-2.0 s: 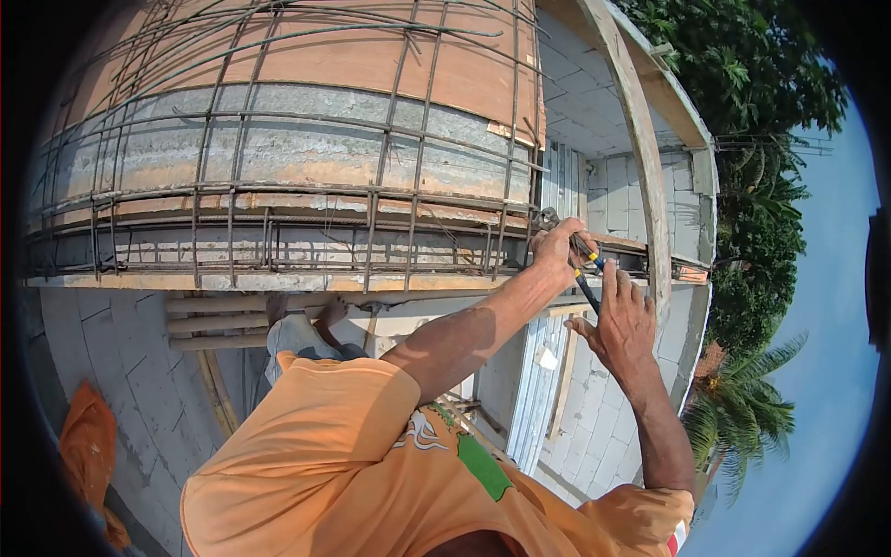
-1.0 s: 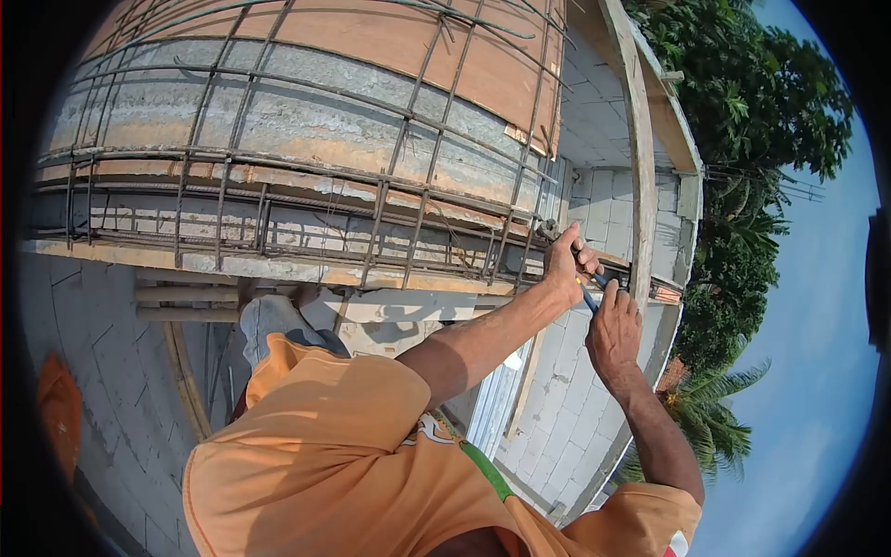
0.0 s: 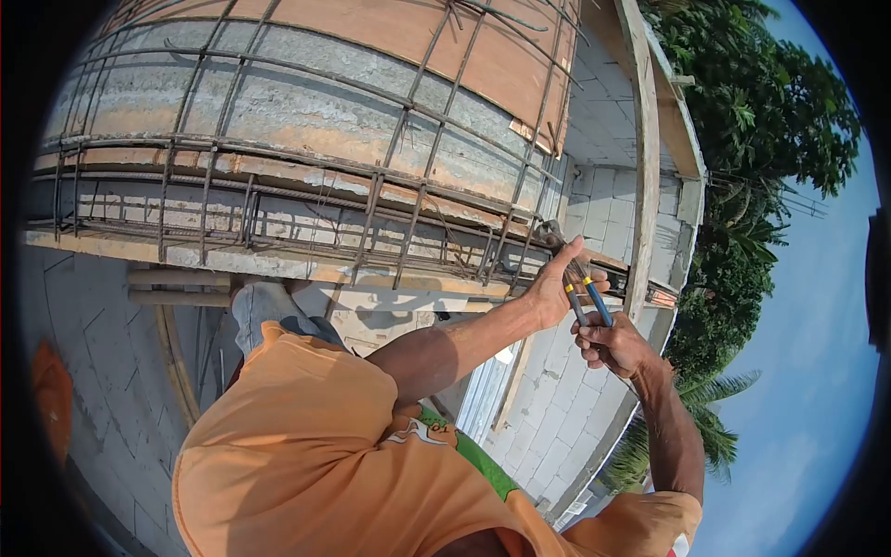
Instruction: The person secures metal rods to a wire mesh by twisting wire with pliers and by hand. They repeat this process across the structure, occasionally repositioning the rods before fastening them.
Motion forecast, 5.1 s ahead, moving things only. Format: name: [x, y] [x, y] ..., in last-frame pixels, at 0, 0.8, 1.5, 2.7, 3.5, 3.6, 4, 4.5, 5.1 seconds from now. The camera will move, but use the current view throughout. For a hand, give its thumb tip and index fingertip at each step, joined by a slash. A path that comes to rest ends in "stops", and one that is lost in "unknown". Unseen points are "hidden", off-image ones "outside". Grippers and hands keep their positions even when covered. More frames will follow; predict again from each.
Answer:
pliers with blue and yellow handles: [572, 273] [567, 273] [567, 277] [549, 257] [531, 267] [527, 262] [524, 270] [501, 236] [480, 203]
short strand of tie wire: [626, 386] [561, 409] [635, 401] hidden hidden hidden hidden hidden hidden
left hand: [576, 232]/[580, 258] [578, 240]/[577, 261] [568, 233]/[578, 262] [331, 83]/[337, 61] [342, 80]/[349, 67] [338, 80]/[344, 66] [368, 87]/[368, 74] outside outside
right hand: [581, 329]/[580, 328] [566, 328]/[561, 336] [578, 327]/[564, 328] [520, 312]/[519, 299] [511, 318]/[521, 298] [505, 317]/[514, 298] [507, 327]/[521, 302] [502, 318]/[528, 286] [490, 274]/[524, 234]

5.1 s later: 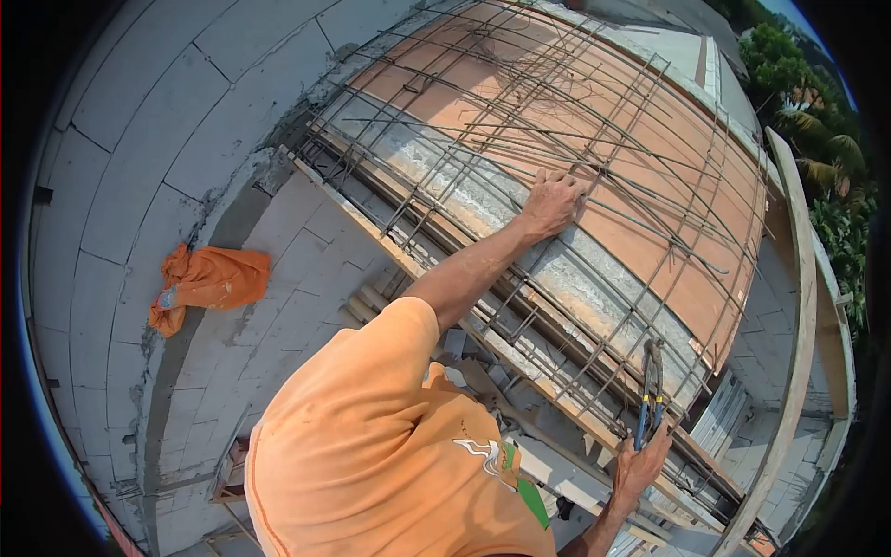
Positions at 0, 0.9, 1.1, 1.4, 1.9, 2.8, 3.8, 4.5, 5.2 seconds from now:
bundle of thin tie wire: [536, 77] [536, 77] [536, 77] [536, 77] [536, 77] [536, 77] [501, 61] [523, 79] [524, 2]
right hand: [636, 437]/[669, 415] [627, 418]/[669, 412] [627, 413]/[668, 406] [627, 410]/[666, 401] [662, 302]/[681, 283] [626, 184]/[641, 180] [508, 91]/[513, 47] [507, 84]/[527, 69] outside

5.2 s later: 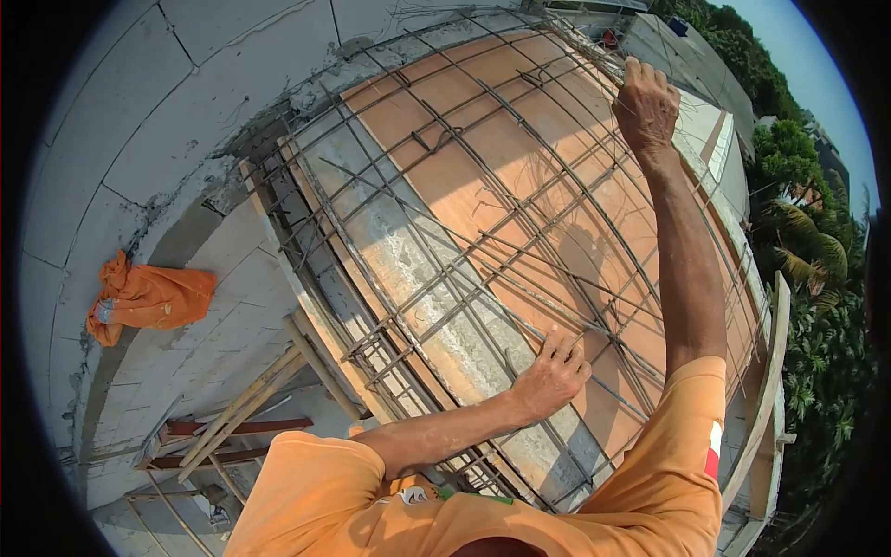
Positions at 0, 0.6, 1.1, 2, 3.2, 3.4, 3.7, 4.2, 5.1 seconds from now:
bundle of thin tie wire: [617, 81] [507, 85] [528, 91] [525, 104] stops
straight metal rod: [592, 284] [592, 284] [592, 284] [573, 263] [595, 275] [585, 275] [534, 233] [547, 181] [547, 181]
left hand: [573, 373]/[580, 359] [571, 386]/[584, 357] [572, 381]/[589, 365] [580, 371]/[590, 366] [625, 357]/[626, 354] [574, 287]/[579, 301] [463, 190]/[471, 206] [372, 202]/[378, 180] [395, 172]/[398, 168]
right hand: [629, 84]/[630, 65] [508, 100]/[514, 80] [534, 112]/[548, 90] [688, 347]/[697, 336] [654, 422]/[655, 411] [623, 415]/[625, 401] [597, 396]/[592, 392] [540, 301]/[538, 306] [626, 393]/[633, 387]

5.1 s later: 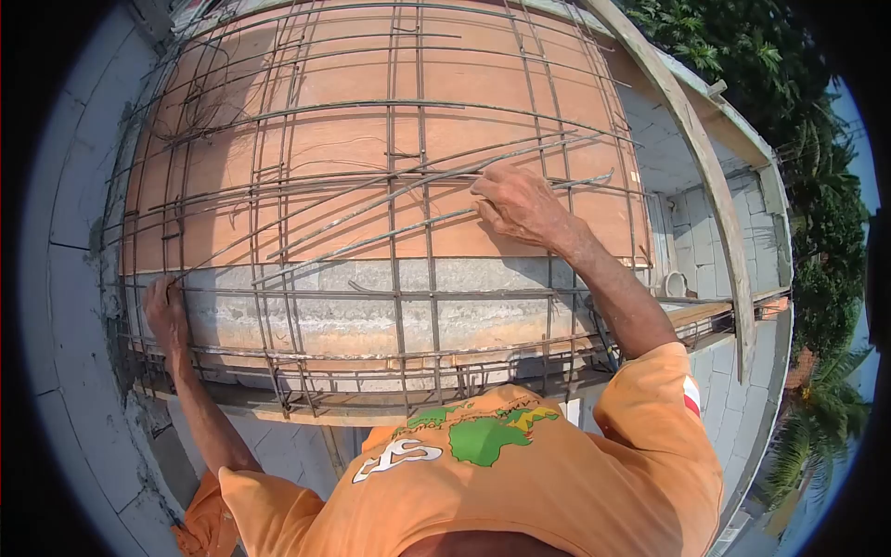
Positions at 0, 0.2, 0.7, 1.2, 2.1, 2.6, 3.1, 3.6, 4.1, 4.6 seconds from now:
metal rod with bent end: [452, 216] [478, 216] [548, 242] [627, 131] [581, 113] [611, 131] [628, 141] [563, 72] [518, 54] [506, 57]
left hand: [171, 281]/[170, 276] [175, 274]/[172, 264] [212, 192]/[208, 179] [408, 92]/[407, 76] [424, 51]/[428, 47] [371, 47]/[391, 39] [377, 59]/[386, 58] [388, 57]/[385, 57] [398, 38]/[406, 28] [383, 38]/[388, 35]
right hand: [478, 201]/[481, 189] [506, 217]/[503, 211] [624, 249]/[623, 237] [665, 209]/[666, 202] [650, 218]/[650, 215] [649, 192]/[651, 182] [658, 191]/[661, 180] [612, 96]/[609, 90] [553, 65]/[552, 58] [547, 65]/[546, 57]

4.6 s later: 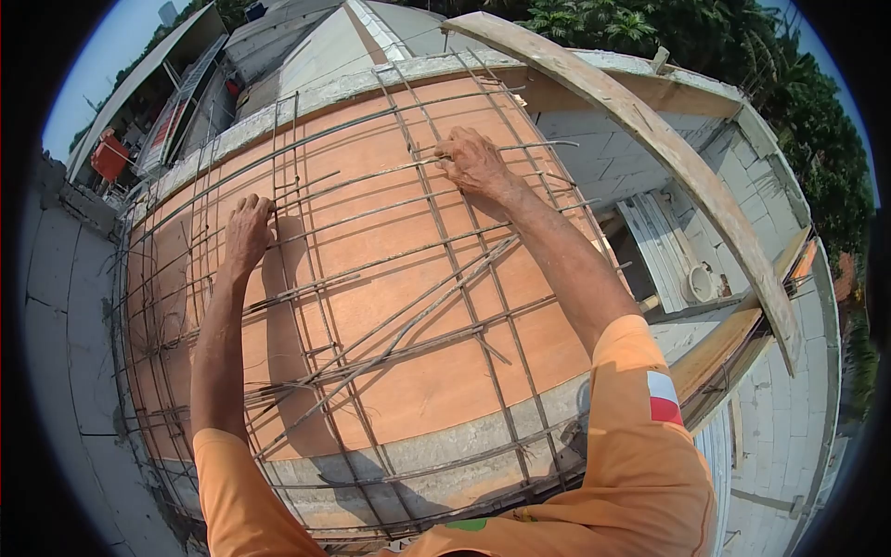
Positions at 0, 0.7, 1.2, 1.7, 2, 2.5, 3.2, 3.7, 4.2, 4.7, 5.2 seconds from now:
metal rod with bent end: [397, 168] [401, 59] [402, 142] [399, 170] [398, 174] [401, 179] [406, 177] [393, 178] [386, 169] [387, 163] [385, 161]
left hand: [265, 211]/[268, 205] [340, 109]/[310, 53] [297, 176]/[298, 172] [292, 198]/[296, 197] [297, 202]/[299, 197] [282, 221]/[283, 210] [273, 224]/[284, 212] [283, 211]/[288, 201] [279, 207]/[279, 186] [285, 199]/[286, 188] [287, 193]/[292, 185]
right hand: [442, 160]/[438, 149] [401, 8]/[395, 15] [475, 126]/[482, 136] [531, 177]/[528, 166] [538, 166]/[534, 159] [544, 165]/[542, 163] [541, 165]/[539, 163] [491, 157]/[488, 154] [480, 141]/[477, 141] stops

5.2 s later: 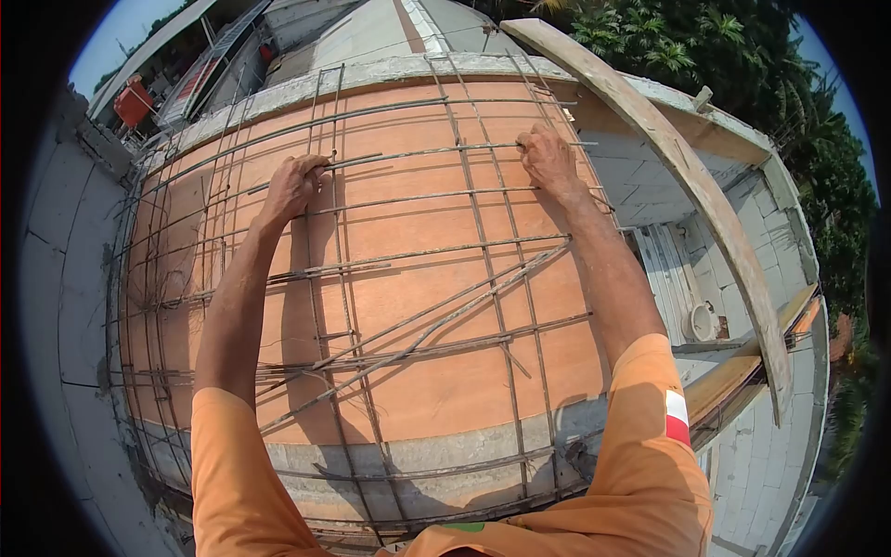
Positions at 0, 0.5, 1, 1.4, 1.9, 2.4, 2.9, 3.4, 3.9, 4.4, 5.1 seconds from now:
metal rod with bent end: [425, 150] [424, 151] [420, 148] [420, 148] [420, 148] [445, 144] [439, 147] [428, 149] [405, 176] [354, 244] [354, 244]
left hand: [321, 165]/[328, 157] [311, 166]/[319, 155] [279, 178]/[283, 155] [185, 329]/[185, 297] [258, 263]/[256, 237] [419, 156]/[421, 137] [412, 154]/[417, 145] [409, 150]/[416, 133] [223, 400]/[213, 359] [263, 395]/[246, 364] [171, 341]/[176, 322]
right hand: [528, 144]/[526, 144] [536, 139]/[528, 128] [661, 205]/[661, 192] [694, 354]/[694, 341] [682, 280]/[684, 267] [605, 164]/[603, 154] [599, 160]/[593, 144] [603, 158]/[599, 140] [637, 255]/[633, 220] [499, 476]/[487, 455] [523, 502]/[524, 481]

